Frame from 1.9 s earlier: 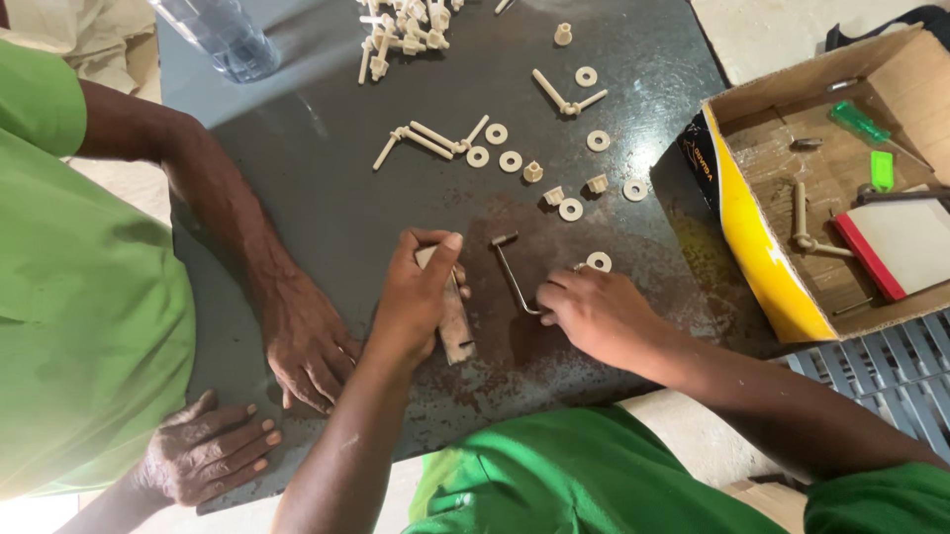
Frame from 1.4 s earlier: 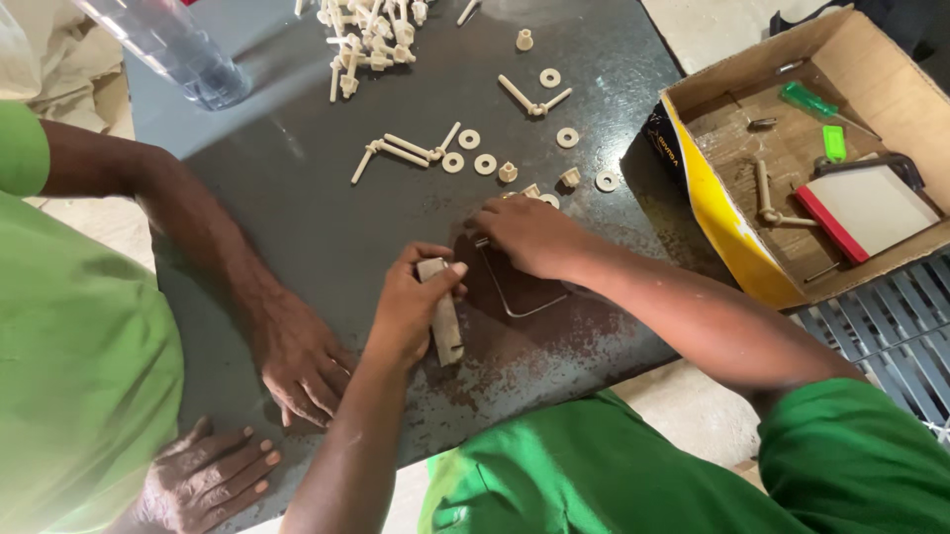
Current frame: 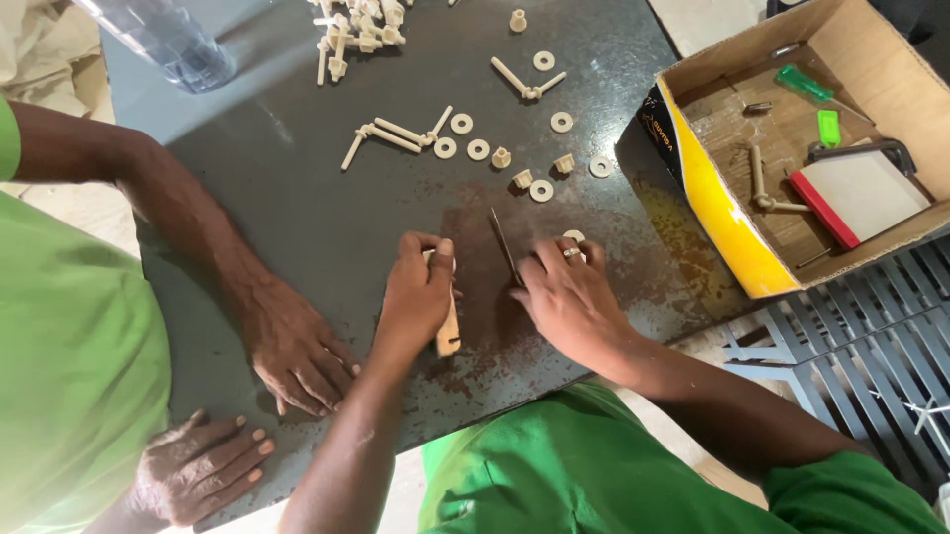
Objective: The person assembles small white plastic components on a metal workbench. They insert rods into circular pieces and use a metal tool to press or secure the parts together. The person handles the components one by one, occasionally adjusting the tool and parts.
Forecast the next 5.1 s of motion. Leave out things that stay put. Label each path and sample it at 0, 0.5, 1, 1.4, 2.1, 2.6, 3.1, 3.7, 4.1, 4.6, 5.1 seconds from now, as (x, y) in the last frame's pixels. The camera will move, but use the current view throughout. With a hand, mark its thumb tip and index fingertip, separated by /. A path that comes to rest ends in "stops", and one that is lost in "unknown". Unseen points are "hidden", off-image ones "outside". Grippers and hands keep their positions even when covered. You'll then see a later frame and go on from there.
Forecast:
metal clamp block: (445, 309) (433, 317) (428, 276) (552, 243) (629, 209) stops
white plastic hinged bolt: (370, 131) (370, 131) (370, 131) (370, 131) (370, 131) (355, 143) (351, 182) (480, 191) (485, 206) (481, 221) (469, 216)
white plastic washer: (573, 237) (573, 237) (573, 237) (573, 237) (573, 237) (573, 237) (554, 245) (554, 201) (534, 203) (501, 218) (443, 222)
white plastic nut: (578, 263) (578, 263) (578, 263) (581, 262) (587, 261) (583, 252) (588, 235) (595, 212) (576, 208) (561, 218) (565, 205)
left hand: (449, 245)/(438, 245) (424, 236)/(423, 237) (371, 230)/(399, 229) (456, 261)/(460, 231) (480, 245)/(475, 242) (369, 161)/(351, 136) (347, 190)/(345, 178) (462, 204)/(468, 193) (476, 218)/(484, 208) (497, 228)/(500, 212) (480, 224)/(478, 201)
right hand: (516, 296)/(525, 276) (466, 270)/(457, 257) (437, 326)/(446, 264) (570, 266)/(594, 246) (579, 268)/(584, 238) (589, 250)/(575, 236) (558, 256)/(560, 231) (562, 220)/(558, 192) (552, 221)/(543, 188) (533, 233)/(525, 196) (562, 214)/(558, 196)

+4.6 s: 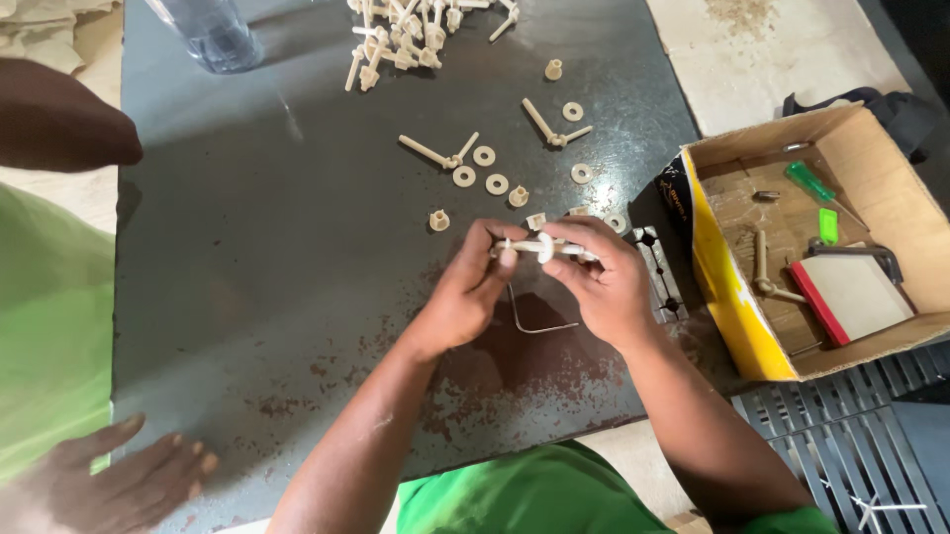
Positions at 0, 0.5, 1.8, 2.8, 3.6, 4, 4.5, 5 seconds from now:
white plastic hinged bolt: (524, 246) (511, 240) (557, 262) (540, 253) (535, 264) (525, 258) (496, 242) (487, 238)
white plastic washer: (545, 248) (485, 241) (513, 264) (496, 257) (492, 264) (480, 257) (454, 245) (448, 242)
white plastic nut: (588, 257) (593, 245) (575, 263) (562, 254) (556, 263) (550, 253) (522, 235) (516, 233)
left hand: (514, 254)/(518, 239) (497, 247)/(498, 223) (521, 272)/(508, 256) (506, 265)/(498, 252) (504, 268)/(497, 256) (493, 261)/(490, 253) (473, 250)/(472, 241) (468, 248)/(468, 239)
right hand: (547, 265)/(547, 228) (578, 252)/(578, 234) (588, 237)/(572, 271) (583, 289)/(580, 253) (582, 281)/(567, 242) (581, 285)/(555, 253) (565, 293)/(540, 301) (559, 268)/(547, 253)

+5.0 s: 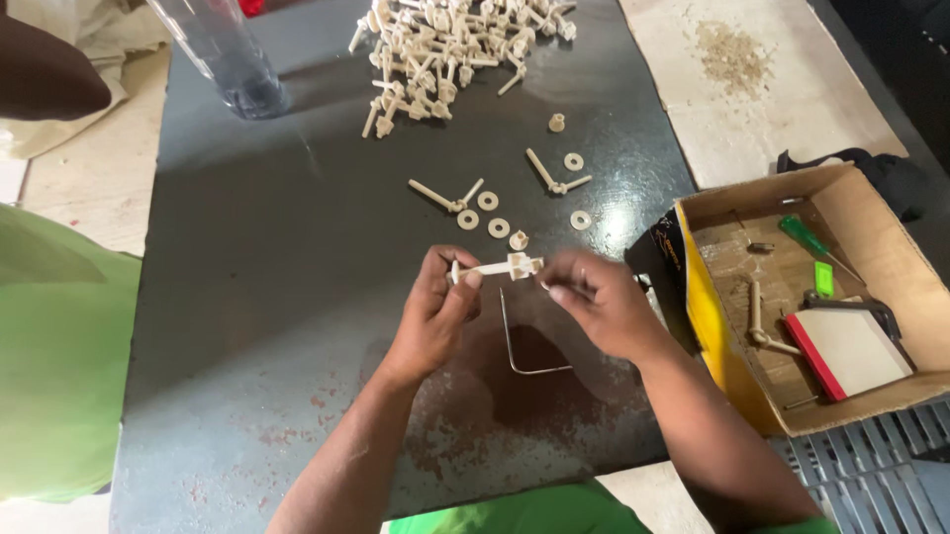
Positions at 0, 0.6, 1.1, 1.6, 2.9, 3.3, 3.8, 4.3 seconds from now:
white plastic hinged bolt: (491, 268) (509, 281) (507, 274) (510, 278) (503, 273) (502, 279) (539, 273) (505, 107)
white plastic washer: (456, 271) (479, 281) (478, 275) (481, 279) (476, 274) (476, 280) (531, 269) (496, 105)
white plastic nut: (520, 266) (536, 278) (534, 274) (537, 280) (529, 274) (529, 280) (577, 291) (540, 110)
left hand: (474, 278)/(474, 269) (497, 287)/(495, 272) (496, 280)/(492, 268) (498, 284)/(496, 272) (492, 279)/(492, 268) (496, 286)/(494, 273) (471, 270)/(469, 250) (449, 257)/(434, 230)
right hand: (560, 301)/(548, 286) (542, 279)/(538, 277) (557, 272)/(538, 282) (549, 304)/(550, 273) (529, 280)/(519, 275) (538, 278)/(528, 265) (555, 303)/(560, 288) (563, 123)/(577, 105)

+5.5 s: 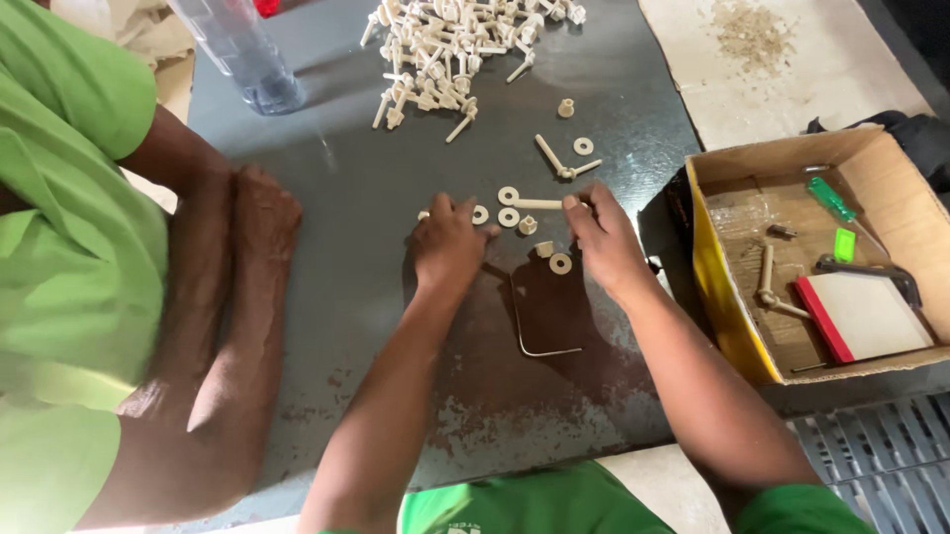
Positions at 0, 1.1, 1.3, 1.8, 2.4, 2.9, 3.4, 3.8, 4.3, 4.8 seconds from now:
white plastic hinged bolt: (546, 203) (537, 222) (529, 229) (523, 240) (516, 237) (507, 244) (501, 244) (505, 238) (516, 233) (527, 256)
white plastic washer: (478, 215) (500, 209) (498, 221) (518, 240) (519, 239) (512, 249) (517, 257) (522, 252) (525, 253) hidden
white plastic nut: hidden hidden hidden hidden (475, 232) (472, 228) (470, 228) (477, 216) (498, 202) (549, 247)
left hand: (490, 231)/(469, 208) (490, 230)/(492, 228) (484, 226)/(489, 226) (497, 241)/(504, 221) (467, 227)/(464, 208) (455, 230)/(463, 219) (435, 230)/(459, 215) (434, 227)/(447, 186) (512, 247)/(520, 231) (512, 265)/(512, 255)
right hand: (563, 202)/(567, 212) (550, 231)/(553, 232) (541, 238)/(546, 233) (535, 243)/(542, 236) (528, 253)/(540, 244) (513, 274)/(523, 257) (507, 274)/(517, 267) (509, 270)/(520, 265) (509, 270)/(518, 258) (550, 260)/(547, 232)

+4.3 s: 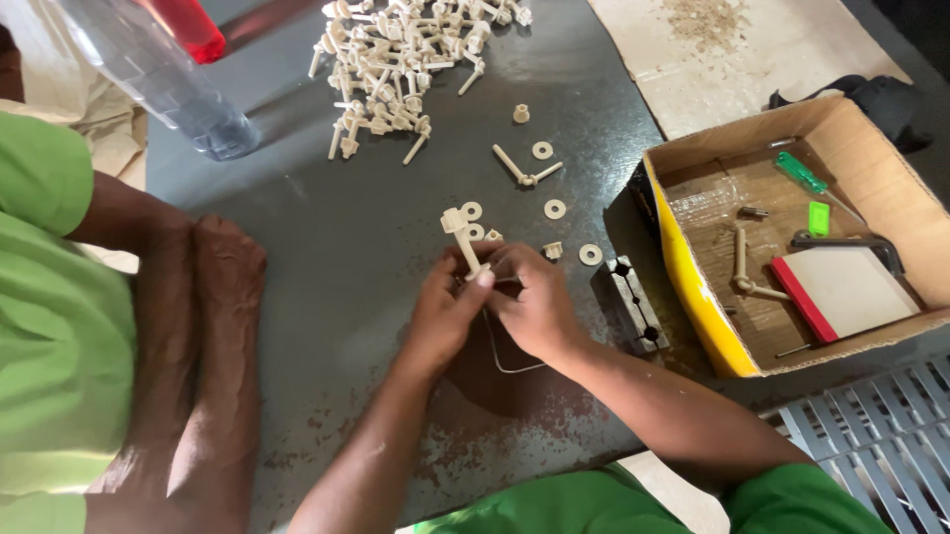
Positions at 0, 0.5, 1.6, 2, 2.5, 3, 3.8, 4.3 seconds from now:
white plastic hinged bolt: (469, 254) (483, 276) (490, 281) (492, 281) (492, 283) (502, 288) (521, 301) (519, 301)
white plastic nut: (454, 221) (510, 262) (522, 271) (530, 272) (529, 273) (537, 278) (560, 294) (553, 293)
left hand: (477, 264)/(485, 246) (478, 283)/(478, 272) (506, 281)/(492, 278) (510, 283)/(490, 281) (509, 288)/(488, 283) (516, 294)/(497, 287) (529, 312)/(513, 297) (527, 308)/(513, 297)
right hand: (477, 287)/(483, 274) (516, 273)/(508, 245) (521, 291)/(515, 256) (535, 282)/(527, 261) (534, 283)/(524, 261) (580, 253)/(560, 253) (570, 279)/(560, 296) (568, 293)/(561, 277)

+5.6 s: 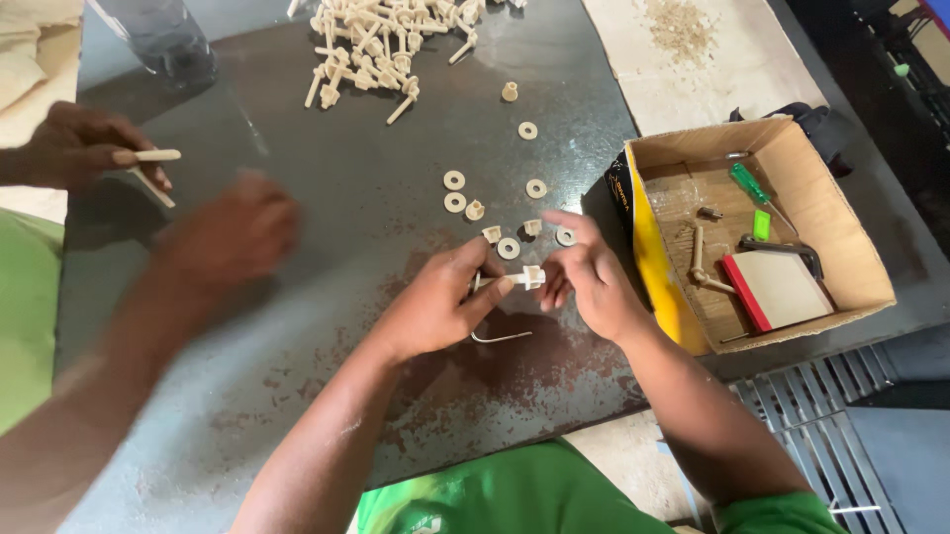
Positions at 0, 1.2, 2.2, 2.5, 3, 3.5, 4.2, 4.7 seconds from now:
white plastic hinged bolt: (506, 279) (514, 264) (499, 253) (514, 263) stops
white plastic washer: (477, 282) (487, 266) (463, 250) (476, 261) stops
white plastic nut: (533, 277) (549, 265) (530, 254) (535, 263) (535, 263) (536, 266) stops
left hand: (507, 286)/(490, 277) (506, 278)/(498, 252) (482, 254)/(481, 249) (493, 263)/(489, 255) (496, 264)/(490, 255) stops
right hand: (549, 270)/(543, 231) (532, 279)/(535, 250) (553, 284)/(539, 282) (541, 267)/(532, 264) (536, 284)/(535, 238) (539, 267)/(529, 245) (528, 290)/(528, 248) (529, 275)/(519, 270)

